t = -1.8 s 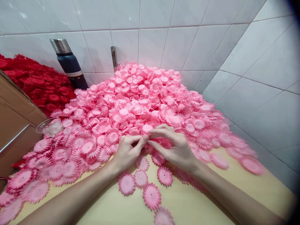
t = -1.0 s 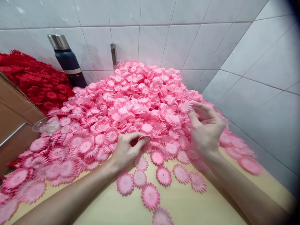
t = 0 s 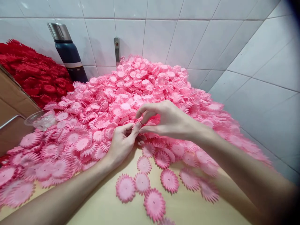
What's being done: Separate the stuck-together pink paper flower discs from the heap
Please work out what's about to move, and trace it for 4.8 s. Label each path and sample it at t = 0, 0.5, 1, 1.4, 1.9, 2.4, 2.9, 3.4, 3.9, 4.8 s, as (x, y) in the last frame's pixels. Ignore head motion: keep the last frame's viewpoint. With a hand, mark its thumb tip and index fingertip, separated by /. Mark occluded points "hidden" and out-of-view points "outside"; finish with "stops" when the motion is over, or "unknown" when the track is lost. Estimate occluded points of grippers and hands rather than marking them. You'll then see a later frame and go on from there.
pink paper flower disc stack: (140, 127) (142, 126) (145, 130) (141, 127) (141, 126) (141, 128) (143, 127) stops
left hand: (143, 123)/(144, 135) (147, 128)/(142, 139) (149, 131)/(147, 134) (145, 126)/(140, 139) (144, 127)/(142, 135) (143, 126)/(141, 137) (149, 129)/(146, 134) (147, 128)/(145, 136) (145, 127)/(143, 130) (148, 129)/(142, 127)
right hand: (144, 128)/(138, 123) (150, 122)/(146, 121) (166, 87)/(164, 96) (143, 127)/(145, 130) (145, 127)/(143, 126) (143, 131)/(143, 128) (152, 127)/(149, 127) (149, 125)/(148, 126) (149, 125)/(148, 128) (151, 129)/(149, 125)

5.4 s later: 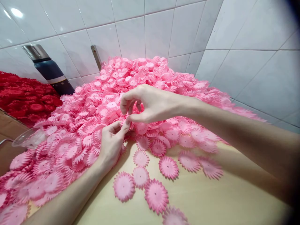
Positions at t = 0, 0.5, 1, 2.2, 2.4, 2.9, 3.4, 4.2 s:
left hand: (131, 123)/(133, 127) (129, 120)/(131, 129) (135, 122)/(134, 125) (131, 120)/(128, 122) (130, 119)/(127, 122) (130, 119)/(128, 121) (126, 115)/(127, 121) (130, 120)/(131, 131)
right hand: (134, 118)/(129, 119) (134, 121)/(129, 120) (138, 115)/(135, 113) (140, 110)/(137, 107) (139, 107)/(134, 108) (132, 100)/(133, 99) (135, 116)/(130, 115) (133, 121)/(127, 120)

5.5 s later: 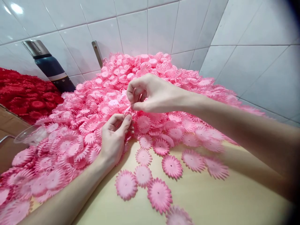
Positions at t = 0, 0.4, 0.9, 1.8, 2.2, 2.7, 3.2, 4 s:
pink paper flower disc stack: (130, 112) (128, 110) (126, 108) (126, 101) (129, 111) (127, 117) hidden hidden
left hand: (133, 117)/(129, 122) (130, 116)/(129, 121) (128, 115)/(128, 121) (126, 113)/(130, 119) (130, 114)/(131, 120) (134, 118)/(132, 117) (123, 113)/(118, 117) (127, 117)/(119, 117)
right hand: (139, 109)/(134, 106) (136, 103)/(129, 102) (132, 98)/(124, 99) (131, 102)/(124, 88) (131, 105)/(137, 95) (122, 119)/(134, 111) (137, 78)/(148, 76) (165, 160)/(166, 156)

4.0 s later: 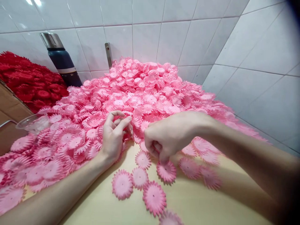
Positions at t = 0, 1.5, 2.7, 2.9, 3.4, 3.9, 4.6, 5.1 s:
deep pink paper flower disc stack: (155, 198) (136, 121) (137, 119) (137, 119) (137, 115) (136, 119) (134, 113) (135, 116)
left hand: (132, 118)/(124, 117) (138, 118)/(136, 120) (136, 117)/(139, 121) (138, 120)/(139, 121) (136, 119)/(134, 120) (137, 119)/(133, 117) stops
right hand: (164, 165)/(165, 161) (143, 129)/(146, 124) (143, 126)/(145, 121) (142, 125)/(143, 123) (144, 120)/(138, 112) (140, 122)/(139, 119) (136, 118)/(139, 108) (135, 116)/(142, 109)

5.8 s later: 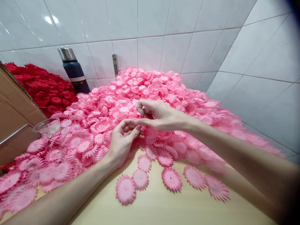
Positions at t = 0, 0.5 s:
right hand: (137, 122)/(145, 116) (142, 126)/(140, 118)

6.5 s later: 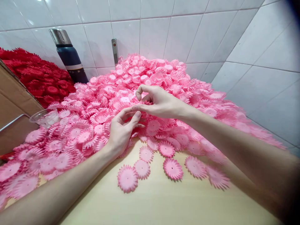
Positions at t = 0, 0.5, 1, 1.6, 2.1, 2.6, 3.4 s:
left hand: (141, 113)/(140, 109) (141, 113)/(142, 118) (143, 112)/(143, 114) (133, 110)/(132, 116) (142, 115)/(135, 119) (144, 117)/(139, 112) (141, 117)/(142, 114)
right hand: (134, 110)/(142, 103) (137, 113)/(149, 104) (138, 107)/(153, 101) (156, 81)/(168, 78) (149, 106)/(153, 98) (136, 116)/(145, 105) (134, 116)/(144, 106)

